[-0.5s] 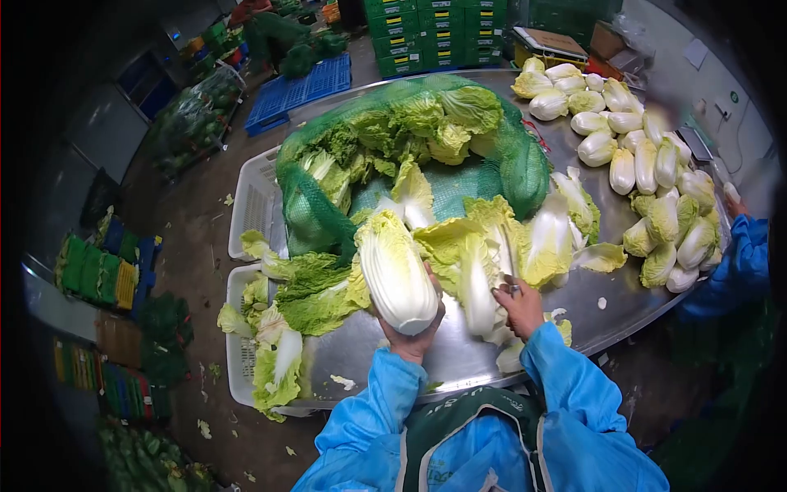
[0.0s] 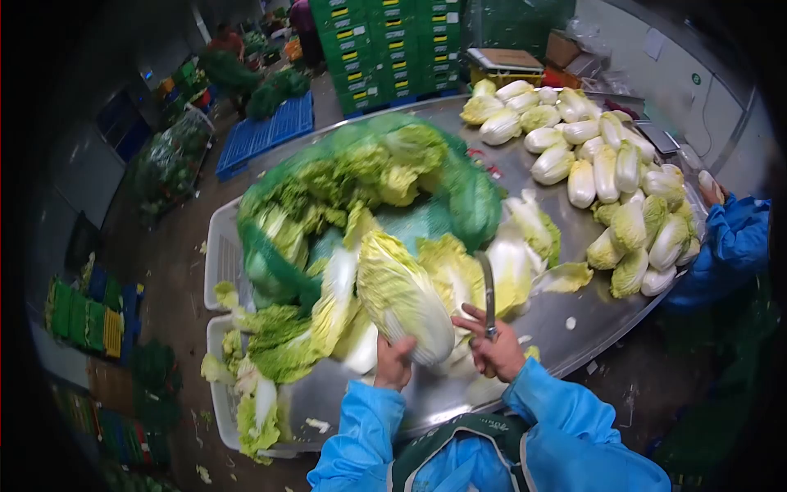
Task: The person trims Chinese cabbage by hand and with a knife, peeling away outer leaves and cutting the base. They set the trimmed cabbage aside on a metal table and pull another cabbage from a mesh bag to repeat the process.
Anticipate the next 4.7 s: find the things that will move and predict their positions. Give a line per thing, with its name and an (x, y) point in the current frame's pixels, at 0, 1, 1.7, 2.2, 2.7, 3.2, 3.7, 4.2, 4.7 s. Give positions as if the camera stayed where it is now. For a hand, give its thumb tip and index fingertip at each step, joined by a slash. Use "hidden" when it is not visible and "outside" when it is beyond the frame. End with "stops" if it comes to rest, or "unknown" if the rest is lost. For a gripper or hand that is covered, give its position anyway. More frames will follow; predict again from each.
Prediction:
pale trimmed Chinese cabbage: (403, 298) (666, 170) (672, 172) stops
metal trimming knife: (488, 295) hidden hidden (635, 130) (634, 131) (634, 132) (634, 132) (637, 132) (631, 142)
large yellow-white Chinese cabbage: hidden (636, 132) (636, 132) (636, 132) (636, 132) (636, 132) (636, 132) (629, 132) (656, 112)
left hand: (412, 341)/(399, 308) (557, 264)/(543, 251) (498, 294)/(481, 277) (567, 207)/(552, 200) (603, 173)/(596, 167) (607, 178)/(601, 175) (651, 143)/(650, 148) (627, 138)/(630, 145) (650, 132)/(648, 136)
right hand: (470, 343)/(467, 308) (676, 159)/(677, 174) (656, 154)/(661, 150) (634, 146)/(642, 134) (632, 151)/(636, 142) (631, 142)/(636, 134) (631, 138)/(634, 151) (633, 140)/(635, 146) (659, 130)/(664, 127)

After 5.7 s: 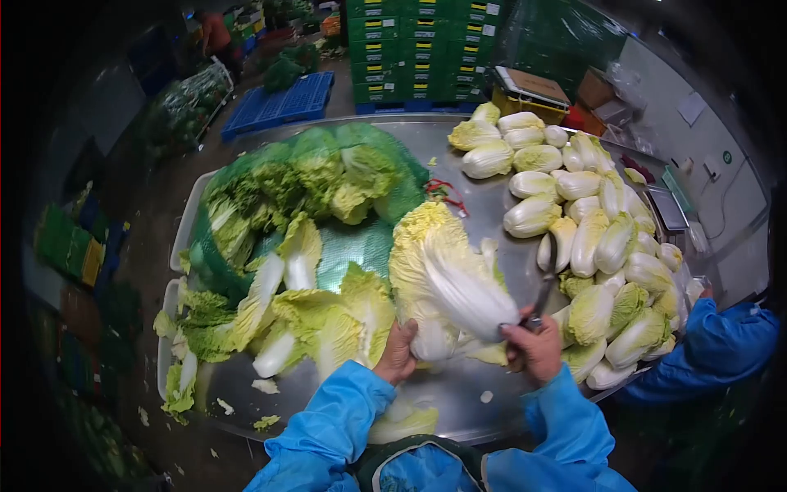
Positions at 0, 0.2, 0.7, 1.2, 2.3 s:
metal trimming knife: (545, 283) (611, 254) (642, 87) (376, 326) (443, 316)
large yellow-white Chinese cabbage: (427, 278) (391, 308) (366, 343) (337, 333) (330, 334)
broad white cabbage leaf: (467, 288) (470, 285) (462, 131) hidden hidden
left hand: (410, 321)/(424, 304) (375, 351)/(382, 317) (325, 368)/(370, 357) (307, 365)/(345, 346) (325, 354)/(354, 341)
right hand: (504, 328)/(516, 316) (547, 304)/(563, 291) (596, 145)/(593, 142) (364, 364)/(373, 356) (420, 349)/(436, 331)

